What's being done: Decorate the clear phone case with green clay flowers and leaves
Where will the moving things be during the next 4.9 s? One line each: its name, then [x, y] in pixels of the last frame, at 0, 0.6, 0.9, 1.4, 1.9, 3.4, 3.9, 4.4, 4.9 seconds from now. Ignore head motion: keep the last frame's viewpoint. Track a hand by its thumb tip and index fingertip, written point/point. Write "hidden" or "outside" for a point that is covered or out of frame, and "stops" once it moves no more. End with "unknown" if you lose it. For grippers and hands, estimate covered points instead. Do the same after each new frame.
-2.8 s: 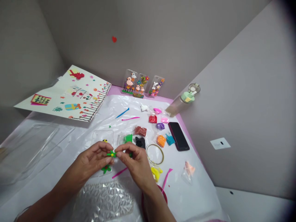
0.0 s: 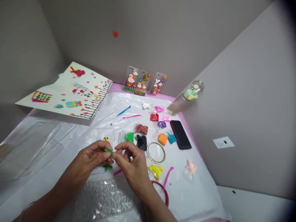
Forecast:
right hand: [112, 156]/[112, 152] [115, 151]/[109, 150] [114, 154]/[109, 152] [113, 154]/[108, 152] [114, 154]/[112, 153] [110, 155]/[116, 154] [110, 156]/[116, 154] [117, 148]/[119, 150] [111, 154]/[115, 153]

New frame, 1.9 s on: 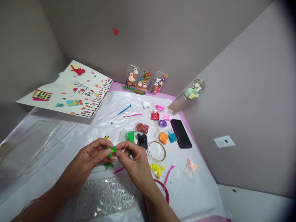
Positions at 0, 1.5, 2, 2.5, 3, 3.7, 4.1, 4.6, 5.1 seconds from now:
green clay flower with yellow center: [113, 150] [113, 153] [113, 153] [114, 153] [113, 152] [113, 154] [115, 157] stops
left hand: [113, 148]/[112, 149] [114, 151]/[111, 153] [113, 152]/[111, 152] [112, 151]/[110, 152] [114, 150]/[111, 151] [114, 151]/[111, 153] [115, 154]/[113, 155] stops
right hand: [115, 152]/[113, 151] [111, 153]/[117, 153] [111, 154]/[117, 153] [118, 147]/[120, 148] [112, 152]/[116, 152] [117, 149]/[115, 147] [113, 151]/[116, 152] [117, 148]/[116, 149] [114, 151]/[116, 148]

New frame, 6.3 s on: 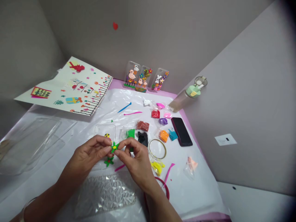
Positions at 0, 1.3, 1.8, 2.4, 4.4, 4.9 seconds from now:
green clay flower with yellow center: [114, 147] [110, 126] stops
small green clay lump: [131, 150] [134, 146] [137, 145] hidden hidden hidden
left hand: [113, 147]/[110, 147] [108, 125]/[108, 126] [111, 124]/[110, 125] [107, 128]/[107, 127] [90, 134]/[80, 155] unknown
right hand: [111, 149]/[117, 152] [122, 140]/[121, 139] [124, 141]/[122, 140] [133, 133]/[127, 136] [129, 160]/[129, 164] [181, 175]/[167, 172]

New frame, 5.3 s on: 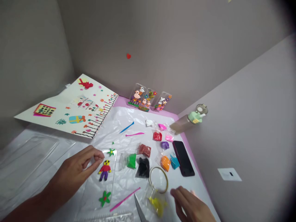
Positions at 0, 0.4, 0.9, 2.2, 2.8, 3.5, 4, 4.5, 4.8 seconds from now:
pink plastic sculpting tool: [142, 189] [116, 157] [130, 158] [124, 160] [122, 163] [128, 155] [127, 148] stops
left hand: [102, 158]/[100, 160] [108, 150]/[112, 150] [109, 150]/[111, 151] [108, 152]/[111, 153] stops
right hand: [173, 192]/[165, 193] [115, 152]/[107, 165] [125, 153]/[120, 160] [119, 156]/[115, 160] [118, 158]/[114, 161] [121, 151]/[119, 157] [122, 145]/[118, 150] stops

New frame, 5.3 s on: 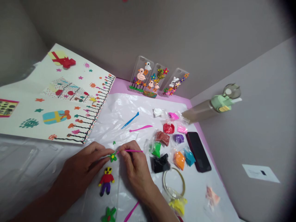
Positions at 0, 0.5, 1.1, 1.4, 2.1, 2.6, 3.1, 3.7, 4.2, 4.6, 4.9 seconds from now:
pink plastic sculpting tool: [130, 151] [135, 146] [130, 154] [127, 156] [123, 158] [121, 160] [129, 153] [122, 158] stops
left hand: [110, 156]/[113, 155] [109, 156]/[114, 155] [109, 156]/[111, 152] [110, 155]/[111, 152] [110, 155]/[111, 150] stops
right hand: [123, 149]/[117, 154] [127, 145]/[124, 150] [121, 152]/[120, 157] [121, 153]/[117, 160] [119, 156]/[113, 161] [118, 158]/[111, 163] [122, 151]/[120, 156] [117, 156]/[111, 162] stops

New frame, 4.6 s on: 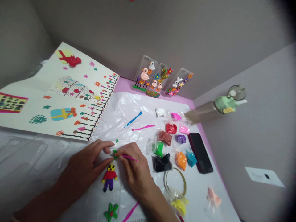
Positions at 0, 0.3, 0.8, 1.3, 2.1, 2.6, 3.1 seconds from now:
pink plastic sculpting tool: [126, 157] [125, 157] [131, 151] [133, 154] [128, 154] [127, 153] [146, 143]
left hand: [113, 156]/[113, 147] [113, 156]/[113, 147] [114, 155]/[113, 148] [112, 156]/[114, 148] [110, 155]/[114, 148] [111, 155]/[115, 152] [109, 151]/[110, 146]
right hand: [122, 155]/[114, 160] [121, 156]/[113, 159] [123, 151]/[119, 154] [128, 152]/[124, 156] [123, 155]/[119, 159] [123, 154]/[118, 158] [142, 141]/[136, 142]

